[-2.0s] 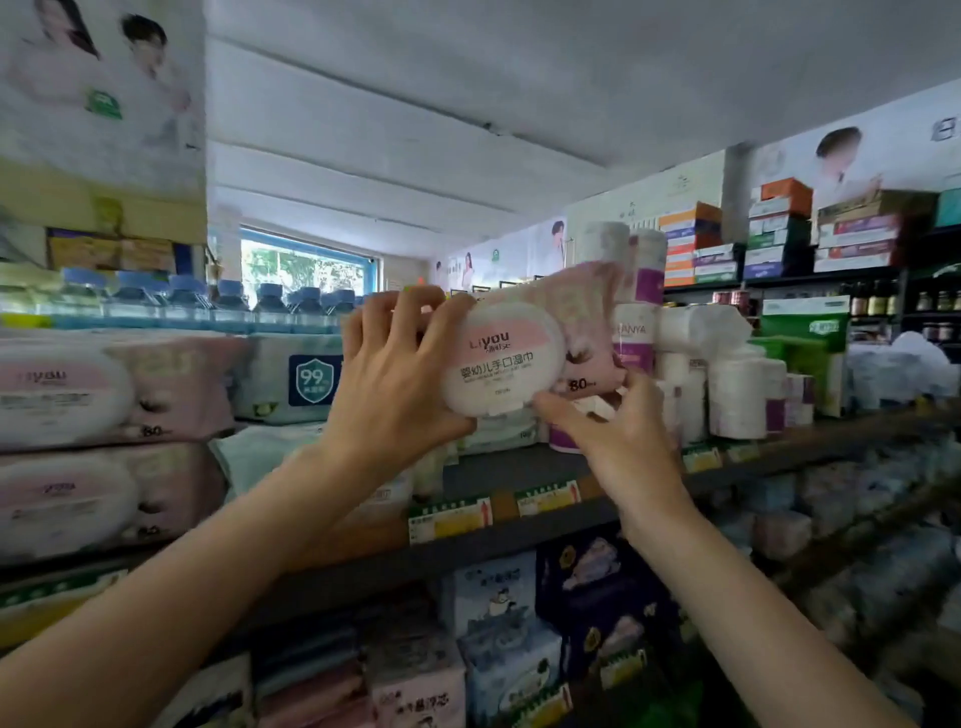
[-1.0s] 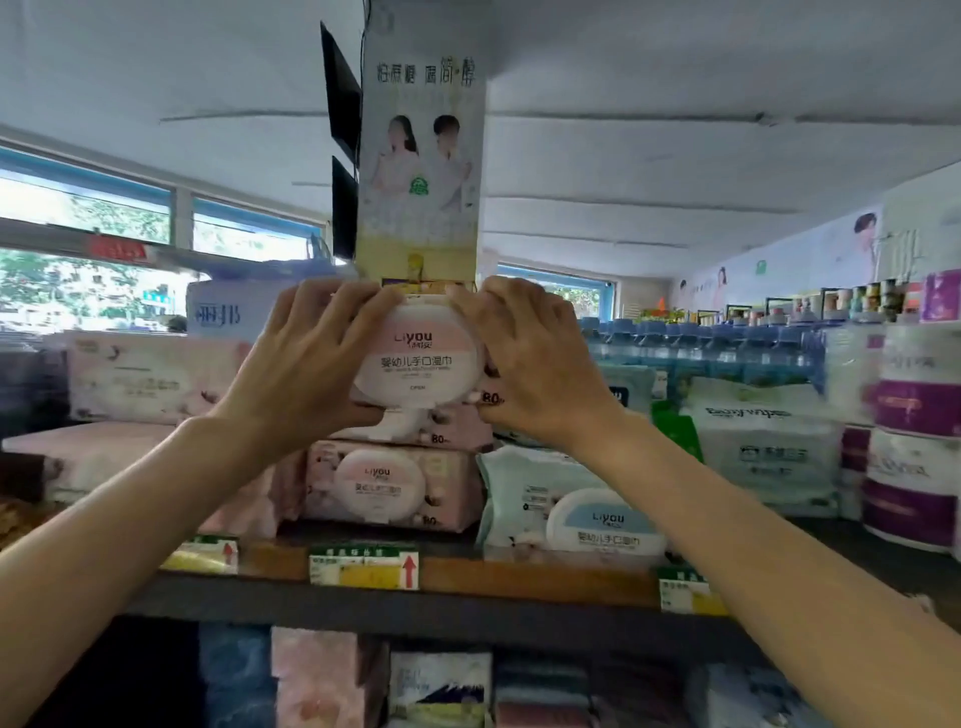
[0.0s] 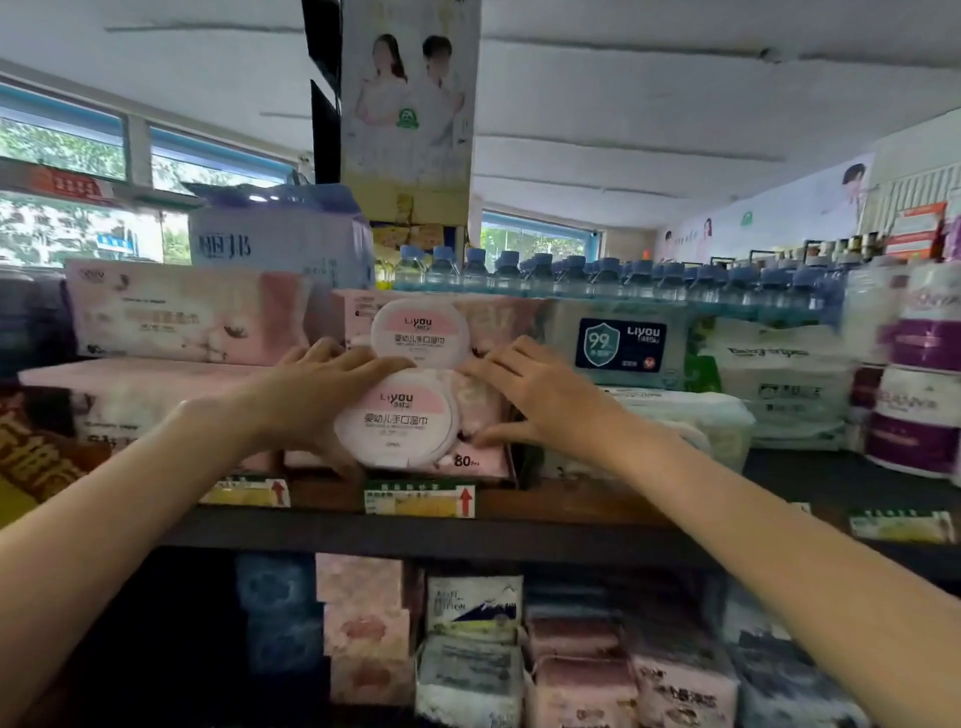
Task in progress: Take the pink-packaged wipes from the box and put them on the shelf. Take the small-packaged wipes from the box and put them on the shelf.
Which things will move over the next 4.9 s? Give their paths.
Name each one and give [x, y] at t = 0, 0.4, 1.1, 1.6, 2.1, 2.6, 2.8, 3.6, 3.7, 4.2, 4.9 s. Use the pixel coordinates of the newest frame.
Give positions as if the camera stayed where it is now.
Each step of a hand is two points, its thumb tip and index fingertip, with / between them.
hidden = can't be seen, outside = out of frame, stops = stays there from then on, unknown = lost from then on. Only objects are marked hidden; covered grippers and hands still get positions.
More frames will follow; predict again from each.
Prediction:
pink Liyou wipes pack: [399, 420] [413, 424] [422, 421] stops
small white wipes packet: hidden hidden hidden hidden hidden hidden hidden hidden hidden outside [926, 395]
left hand: [367, 475]/[409, 355] [381, 467]/[428, 367] [907, 580]/[902, 527] unknown
right hand: [470, 441]/[457, 356] [471, 447]/[472, 361] outside unknown

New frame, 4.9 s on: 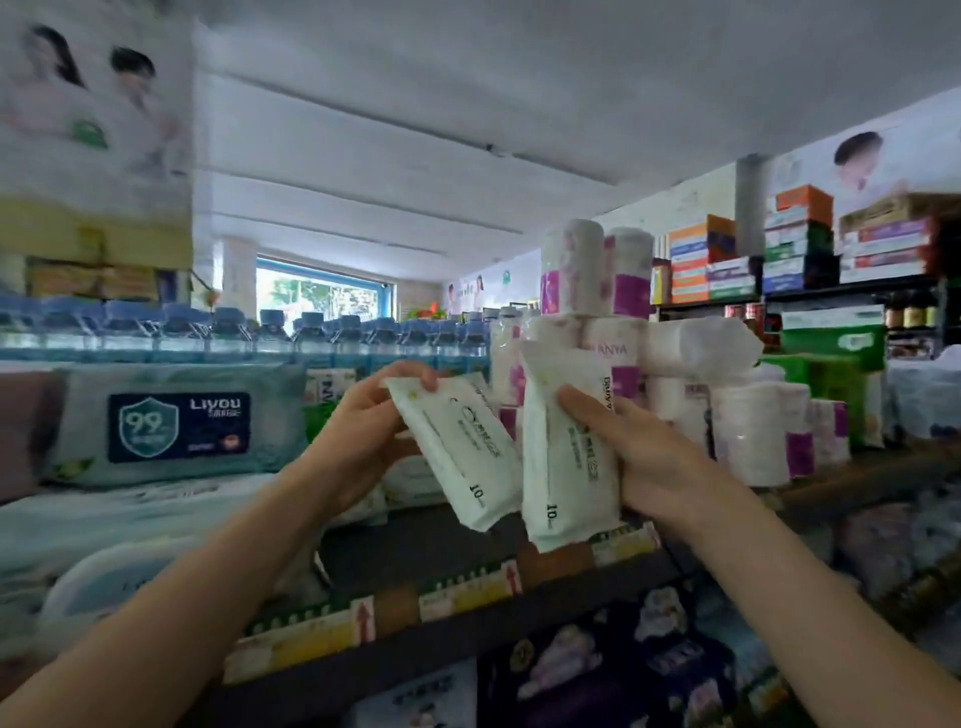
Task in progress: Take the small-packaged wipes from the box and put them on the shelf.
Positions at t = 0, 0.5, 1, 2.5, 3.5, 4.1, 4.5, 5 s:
small white wipes packet: [458, 450] [387, 440] [397, 486] hidden hidden hidden hidden hidden
small white wipes packet: [569, 446] [428, 431] [438, 474] hidden hidden hidden hidden hidden
left hand: [436, 393]/[443, 396] [416, 421]/[401, 333] [396, 455]/[383, 415] unknown
right hand: [556, 407]/[534, 407] [416, 389]/[415, 387] [442, 489]/[450, 453] unknown

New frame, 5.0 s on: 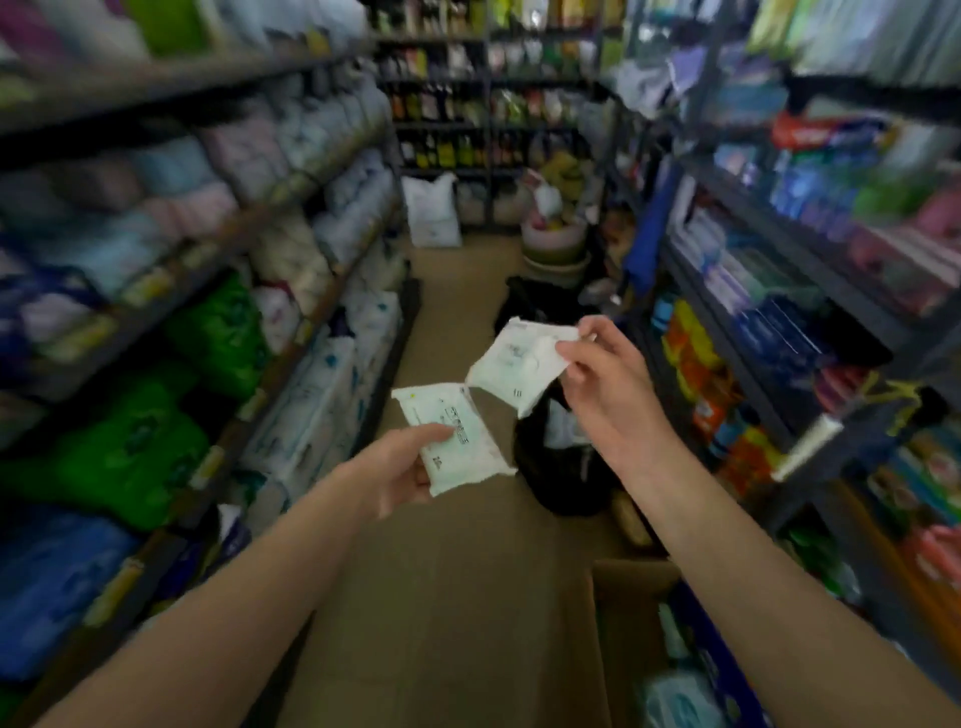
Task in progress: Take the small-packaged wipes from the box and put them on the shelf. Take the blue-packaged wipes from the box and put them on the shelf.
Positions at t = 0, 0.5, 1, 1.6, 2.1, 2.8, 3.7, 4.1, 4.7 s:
small white wipes packet: [452, 435] outside outside outside outside outside stops
small white wipes packet: [521, 365] outside hidden outside outside hidden hidden hidden hidden
light blue Liyou 99 wipes pack: [683, 701] [683, 701] [683, 701] [683, 701] [683, 701] [683, 701] [683, 701] [683, 696] [631, 517]
left hand: [453, 432]/[463, 436] outside unknown
right hand: [554, 353]/[581, 342] outside unknown

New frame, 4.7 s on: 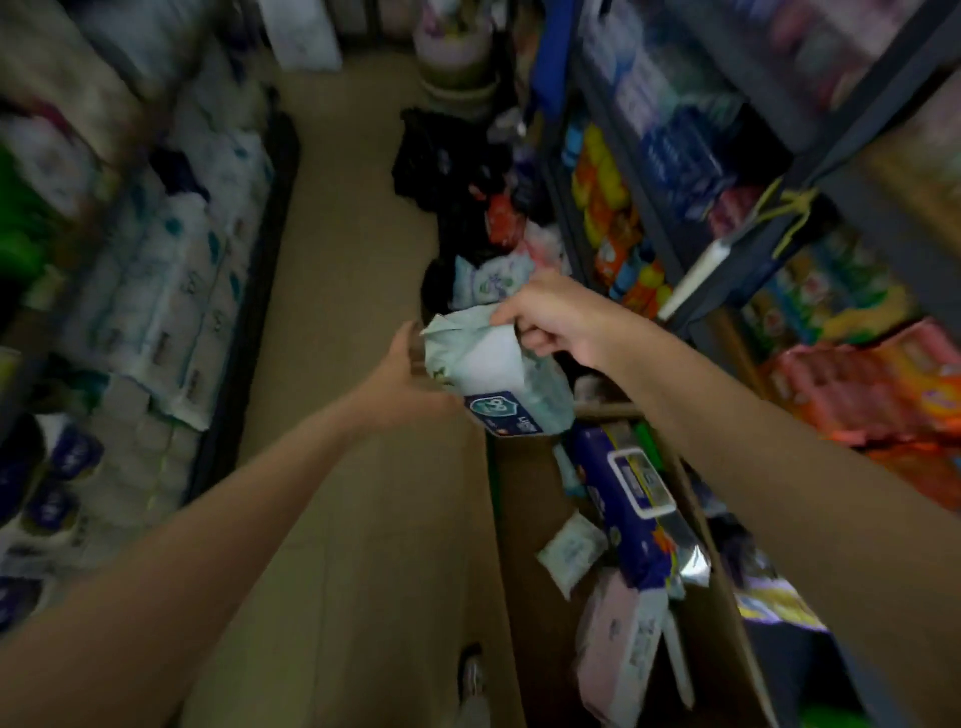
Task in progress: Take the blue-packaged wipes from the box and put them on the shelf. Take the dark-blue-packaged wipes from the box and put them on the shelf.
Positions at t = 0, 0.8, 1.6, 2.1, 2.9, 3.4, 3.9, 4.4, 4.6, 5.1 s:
dark blue and silver kitchen wipes pack: [637, 503] [637, 503] [637, 503] [637, 503] [637, 503] [637, 503] [623, 492] [633, 503] [567, 436] hidden

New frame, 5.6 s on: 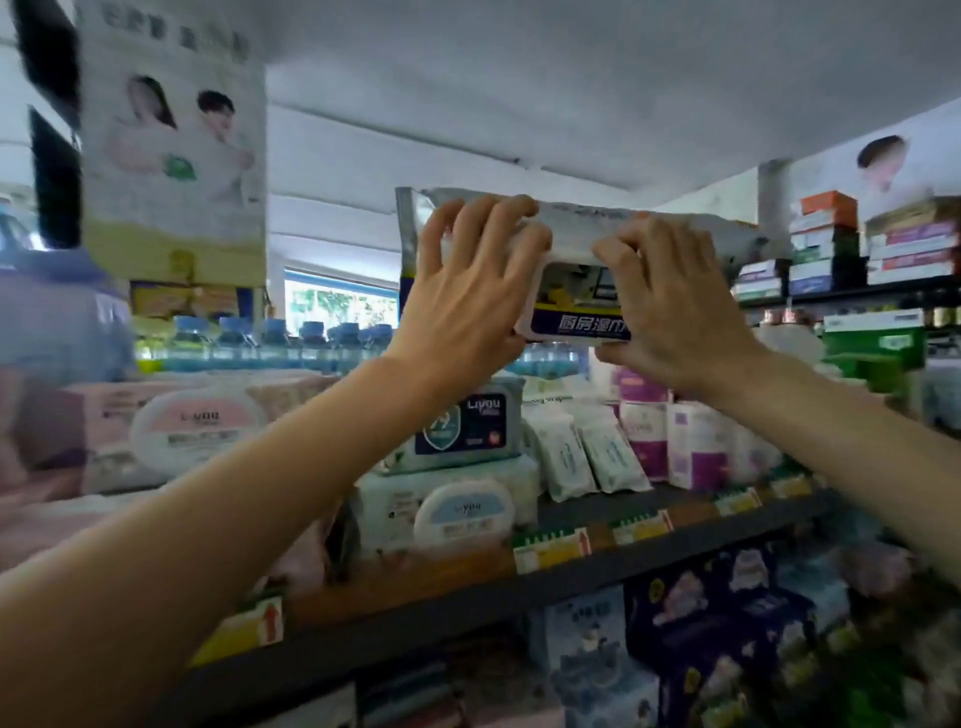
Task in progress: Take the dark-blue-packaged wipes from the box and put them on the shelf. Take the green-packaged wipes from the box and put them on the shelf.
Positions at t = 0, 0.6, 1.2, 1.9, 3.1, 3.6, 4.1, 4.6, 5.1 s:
dark blue and silver kitchen wipes pack: [571, 278] [401, 282] [319, 324] [394, 334] stops
left hand: [532, 322]/[529, 238] [366, 341]/[353, 262] [280, 350]/[278, 269] [365, 323]/[363, 292] unknown
right hand: [590, 344]/[608, 242] [412, 335]/[404, 262] [333, 360]/[314, 296] [441, 331]/[440, 298] unknown

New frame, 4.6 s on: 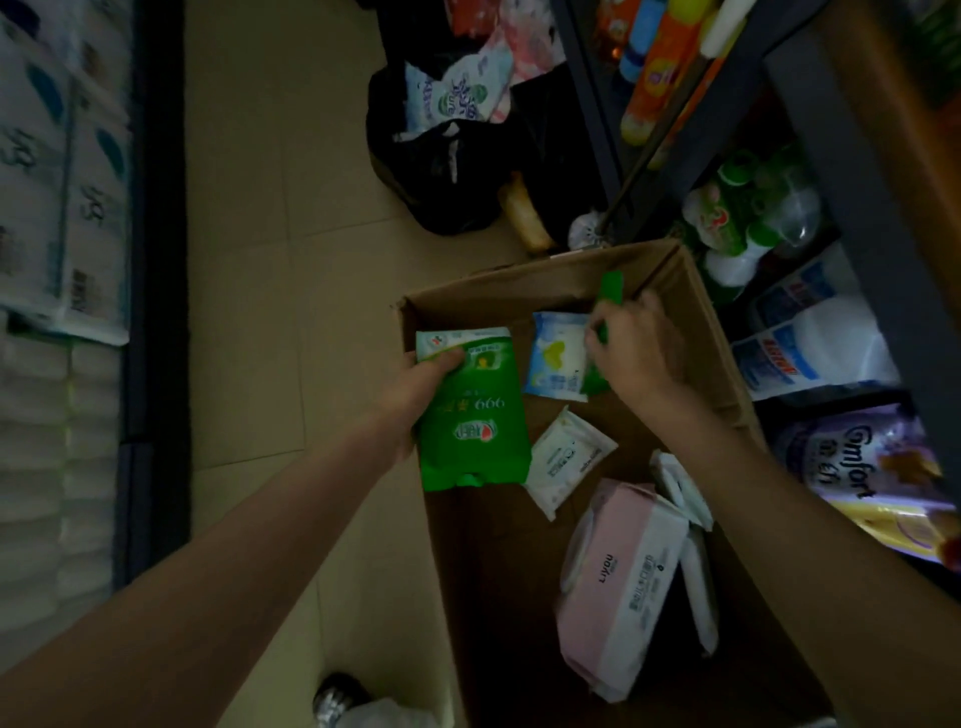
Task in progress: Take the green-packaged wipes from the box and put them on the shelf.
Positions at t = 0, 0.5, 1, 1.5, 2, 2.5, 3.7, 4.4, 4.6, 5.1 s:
green wipes packet: [470, 410] [378, 423] [231, 366] [169, 400] hidden hidden hidden hidden hidden hidden
green wipes packet: [605, 323] [390, 315] [311, 387] [278, 421] outside hidden hidden hidden hidden hidden
green wipes packet: [451, 450] [451, 450] [445, 414] [454, 321] hidden hidden hidden hidden hidden hidden
left hand: [470, 350]/[465, 358] [399, 294]/[432, 311] [310, 378]/[311, 359] [278, 406]/[265, 385] unknown
right hand: [596, 323]/[600, 319] [420, 374]/[412, 352] [433, 408]/[462, 400] [441, 302]/[464, 301] unknown

